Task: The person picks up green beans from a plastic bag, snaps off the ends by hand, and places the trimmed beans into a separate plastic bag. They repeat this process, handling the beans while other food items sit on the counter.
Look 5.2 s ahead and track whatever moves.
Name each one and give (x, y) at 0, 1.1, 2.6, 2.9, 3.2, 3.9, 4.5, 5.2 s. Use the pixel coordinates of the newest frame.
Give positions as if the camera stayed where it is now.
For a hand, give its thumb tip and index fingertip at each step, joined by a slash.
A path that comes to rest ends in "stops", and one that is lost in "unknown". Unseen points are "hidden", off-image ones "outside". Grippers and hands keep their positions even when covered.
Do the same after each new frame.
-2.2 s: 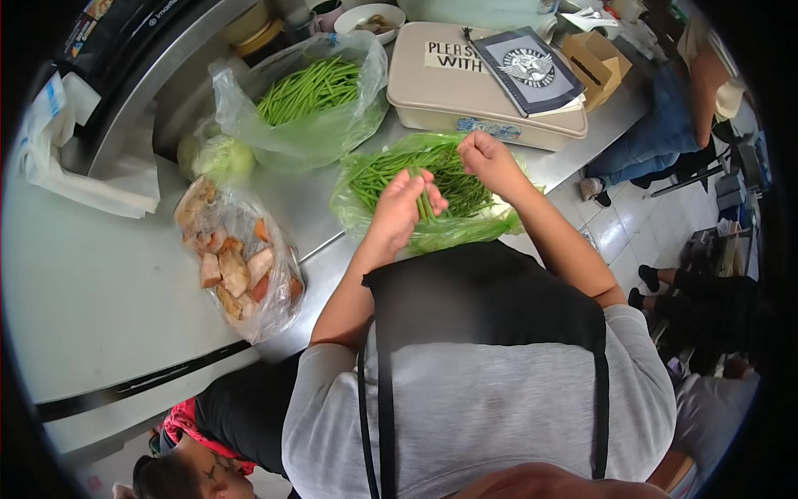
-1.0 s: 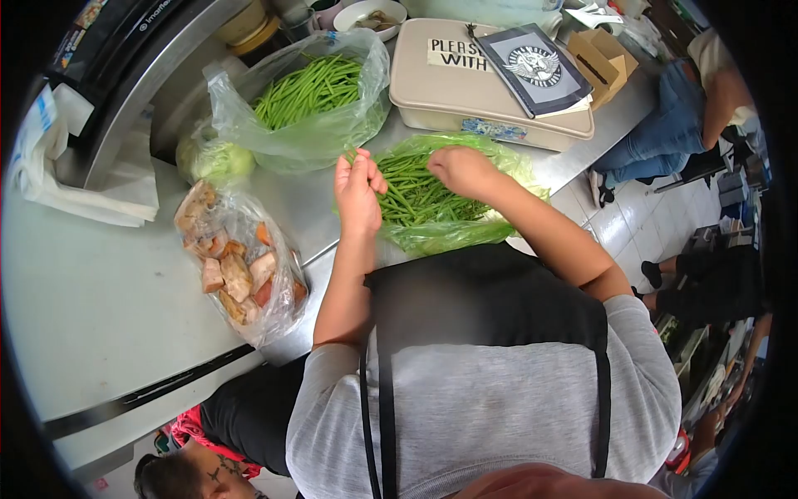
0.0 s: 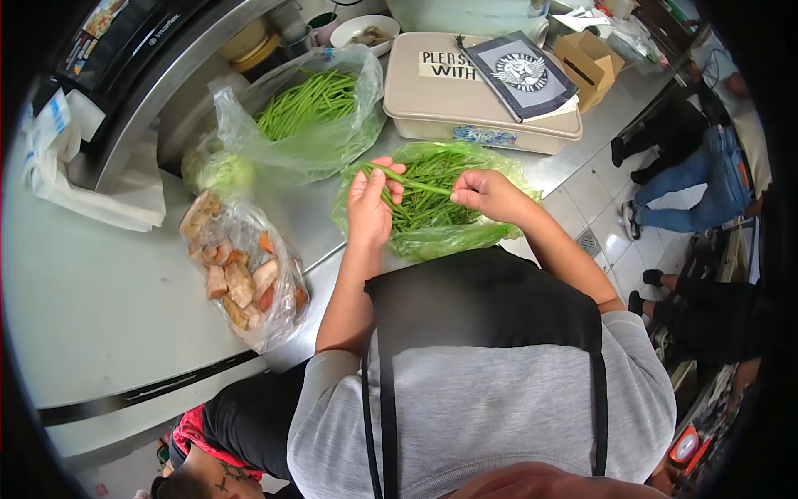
bunch of green beans: (382, 185) (413, 206) (406, 192) (395, 193) (395, 187) (358, 193) (385, 170) (389, 161)
left hand: (377, 169)/(386, 161) (425, 204)/(429, 214) (420, 191)/(415, 183) (412, 173)/(409, 170) (417, 184)/(413, 182) (361, 172)/(364, 174) (385, 141)/(390, 148) (389, 143)/(394, 145)
right hand: (456, 196)/(459, 197) (435, 192)/(440, 199) (458, 158)/(453, 169) (441, 190)/(443, 184) (431, 194)/(438, 190) (427, 173)/(433, 179) (428, 176)/(428, 185) (430, 161)/(437, 162)

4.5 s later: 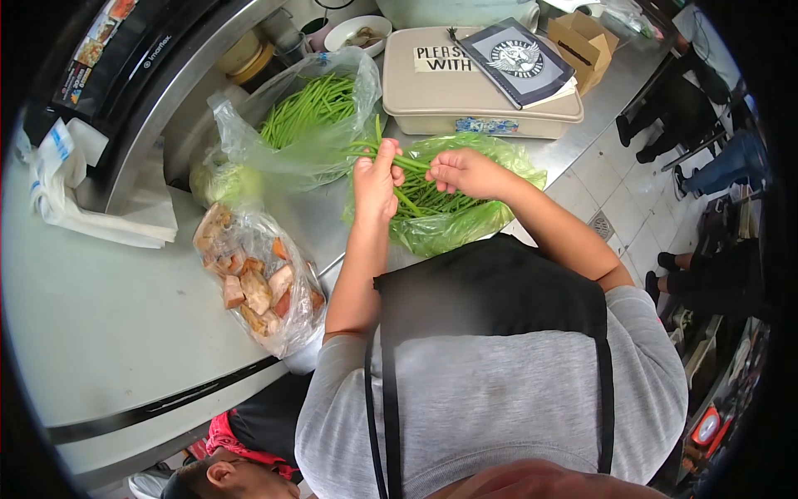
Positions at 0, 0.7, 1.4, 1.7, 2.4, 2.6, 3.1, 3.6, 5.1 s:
bunch of green beans: (389, 168) (392, 158) (415, 156) (409, 156) (400, 173) (377, 164) (407, 158) (410, 166) (341, 205)
left hand: (386, 140)/(392, 146) (390, 141)/(395, 143) (430, 160)/(424, 157) (417, 148)/(409, 150) (406, 168)/(397, 168) (386, 165)/(376, 163) (425, 155)/(430, 155) (421, 173)/(423, 172) (319, 174)/(324, 182)
right hand: (432, 170)/(433, 180) (432, 156)/(439, 156) (428, 148)/(429, 140) (424, 175)/(425, 181) (425, 150)/(423, 152) (432, 188)/(426, 188) (431, 141)/(429, 137) (440, 151)/(440, 148) (410, 202)/(417, 194)

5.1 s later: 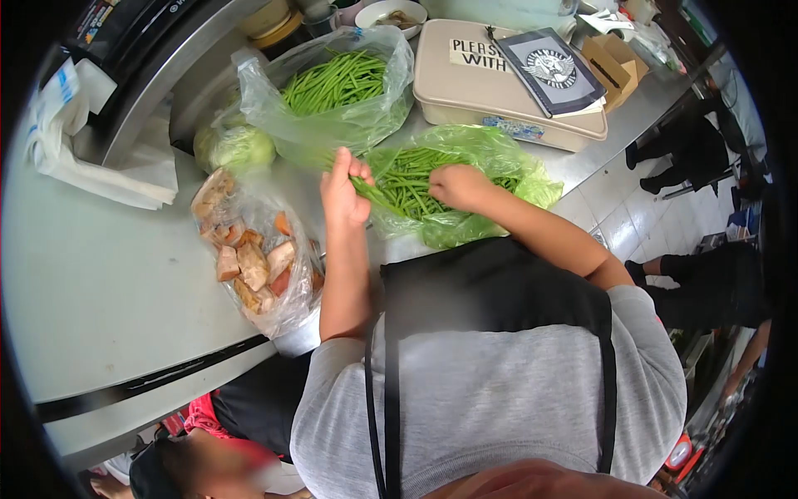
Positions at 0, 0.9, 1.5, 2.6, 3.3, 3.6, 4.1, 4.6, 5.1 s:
bunch of green beans: (362, 185) (424, 158) (419, 149) (443, 160) (429, 160) (367, 53) (356, 73) hidden hidden
bunch of green beans: hidden hidden hidden hidden hidden hidden hidden (457, 152) (447, 204)
left hand: (344, 149)/(347, 158) (437, 143)/(437, 141) (422, 125)/(421, 122) (462, 157)/(461, 152) (442, 140)/(441, 136) (395, 52)/(388, 43) (374, 82)/(349, 60) (442, 185)/(448, 191) (442, 165)/(450, 176)
right hand: (429, 191)/(437, 185) (472, 124)/(472, 121) (470, 152)/(466, 144) (475, 142)/(474, 136) (457, 168)/(458, 179) (429, 186)/(437, 184) (422, 199)/(418, 182) (482, 168)/(482, 160) (459, 187)/(462, 175)

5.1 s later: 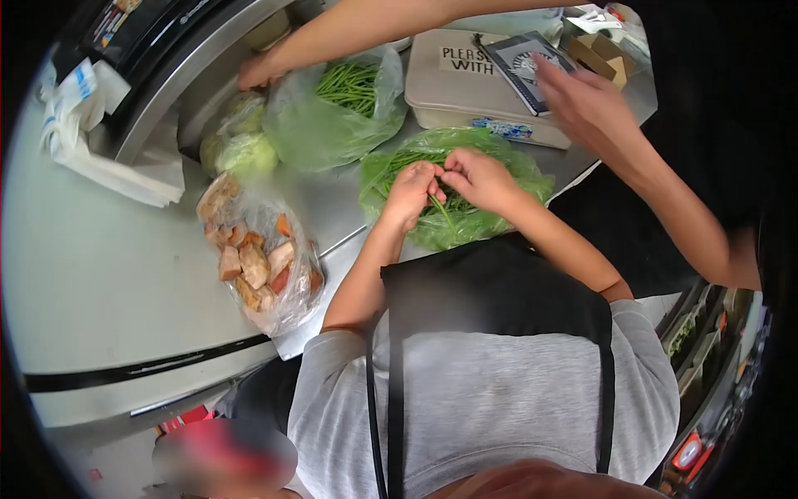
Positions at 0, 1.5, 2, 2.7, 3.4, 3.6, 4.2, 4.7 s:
bunch of green beans: (436, 200) (434, 193) (428, 205) (439, 186) (405, 185) (415, 190) (404, 197) (428, 191)
left hand: (431, 163)/(440, 173) (443, 195)/(437, 200) (439, 177)/(444, 195) (438, 181)/(441, 193) (367, 148)/(372, 150) (369, 147)/(378, 152) (382, 155)/(381, 165) (420, 166)/(423, 169)
right hand: (447, 182)/(450, 171) (444, 192)/(448, 188) (457, 160)/(457, 173) (449, 179)/(452, 186) (428, 194)/(433, 211) (436, 172)/(443, 190) (434, 173)/(430, 164) (444, 171)/(440, 158)

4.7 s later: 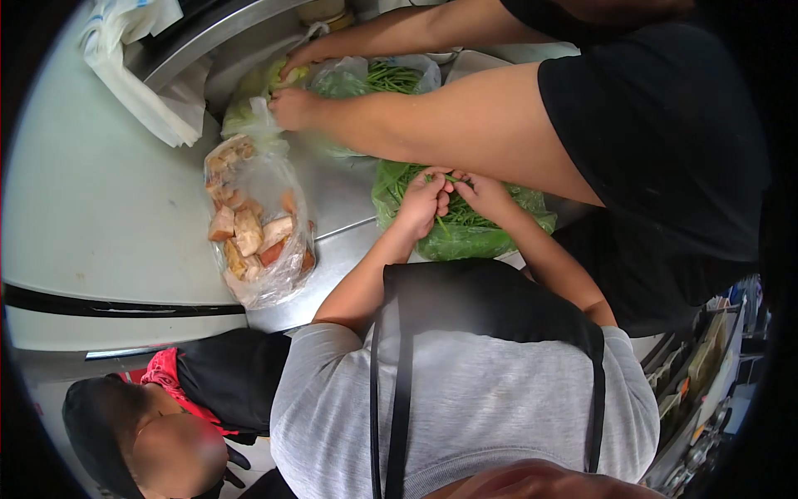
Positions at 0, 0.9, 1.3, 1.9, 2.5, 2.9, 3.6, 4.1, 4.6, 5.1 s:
bunch of green beans: (441, 200) (419, 184) (438, 189) (427, 188) (426, 175) (400, 165) (426, 187) (417, 156) (422, 170) (382, 183)
left hand: (442, 173)/(444, 177) (403, 156)/(412, 159) (416, 160)/(427, 165) (433, 170)/(440, 181) (439, 164)/(442, 174) (413, 158)/(412, 163) (430, 187)/(426, 177) (423, 145)/(426, 147) (420, 147)/(422, 150) (372, 139)/(376, 146)
right hand: (460, 185)/(459, 172) (467, 174)/(464, 181) (478, 171)/(480, 182) (461, 188)/(464, 191) (463, 166)/(463, 183) (455, 205)/(455, 199) (462, 178)/(467, 173) (460, 169)/(462, 183) (469, 159)/(466, 169) (411, 212)/(409, 206)

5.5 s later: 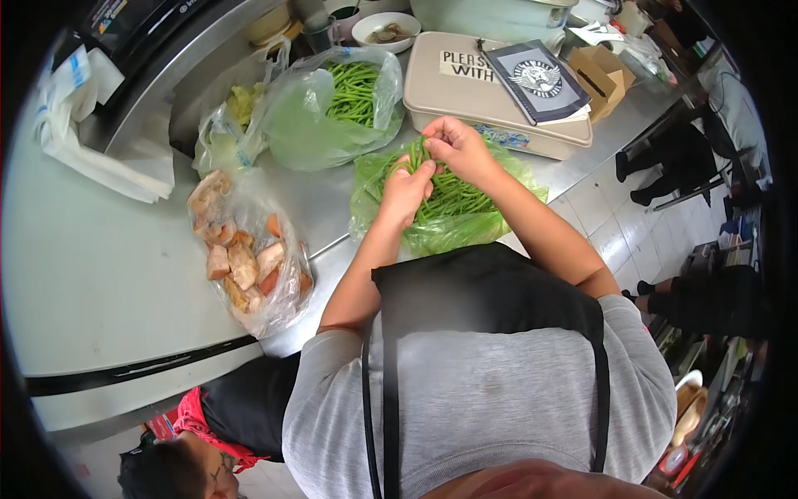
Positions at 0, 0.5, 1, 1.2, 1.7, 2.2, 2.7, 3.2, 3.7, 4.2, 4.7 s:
bunch of green beans: (416, 162) (408, 168) (382, 170) (367, 176) (367, 180) (403, 168) (427, 175) (384, 169) (384, 162) (354, 178) (318, 189)
left hand: (430, 161)/(433, 160) (422, 165)/(422, 161) (388, 146)/(391, 147) (367, 152)/(370, 158) (366, 164)/(368, 169) (411, 176)/(407, 175) (430, 165)/(429, 168) (382, 141)/(384, 144) (380, 138)/(384, 142) (342, 154)/(346, 158) (299, 168)/(306, 172)
right hand: (427, 142)/(425, 139) (430, 148)/(430, 153) (431, 152)/(433, 159) (428, 142)/(429, 149) (385, 190)/(384, 185) (417, 153)/(416, 155) (441, 136)/(436, 141) (430, 176)/(431, 179) (416, 174)/(420, 174) (396, 142)/(395, 148) (406, 164)/(403, 174)

